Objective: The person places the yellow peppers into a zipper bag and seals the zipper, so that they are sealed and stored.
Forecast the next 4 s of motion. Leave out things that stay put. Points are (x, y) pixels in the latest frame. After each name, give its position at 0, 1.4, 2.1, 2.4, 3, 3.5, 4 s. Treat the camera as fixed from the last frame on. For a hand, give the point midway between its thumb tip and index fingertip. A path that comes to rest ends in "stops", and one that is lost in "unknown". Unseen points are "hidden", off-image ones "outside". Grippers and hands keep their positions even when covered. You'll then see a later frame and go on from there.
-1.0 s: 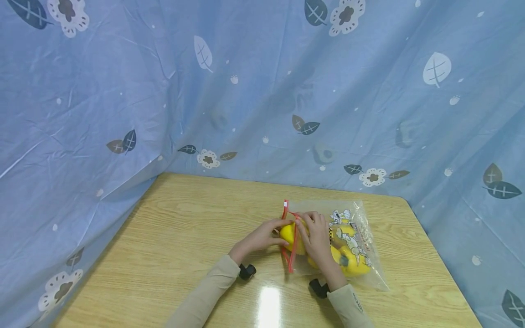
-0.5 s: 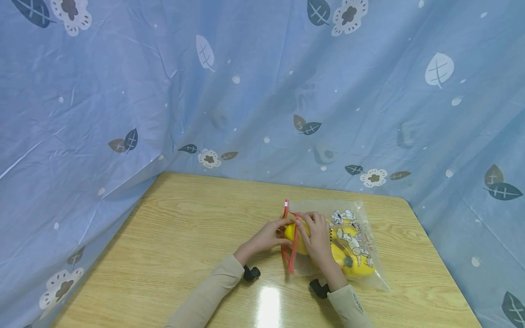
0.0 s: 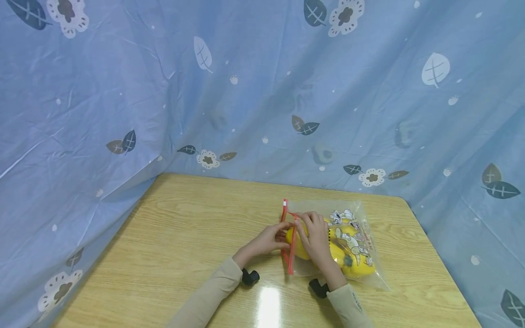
left hand: (295, 236) (281, 213) (287, 202) (288, 202) (288, 203) (288, 206) (290, 209)
right hand: (296, 219) (296, 210) (292, 203) (291, 202) (287, 200) (287, 200) (290, 196)

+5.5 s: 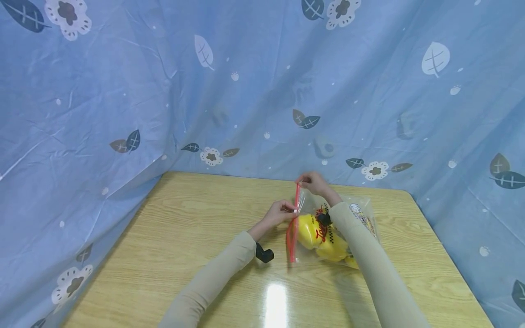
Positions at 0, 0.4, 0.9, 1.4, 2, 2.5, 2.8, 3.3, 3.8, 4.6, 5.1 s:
left hand: (299, 213) (297, 215) (295, 221) (297, 220) (297, 219) (298, 222) (298, 226) (298, 232) (298, 245) (296, 262) (297, 261)

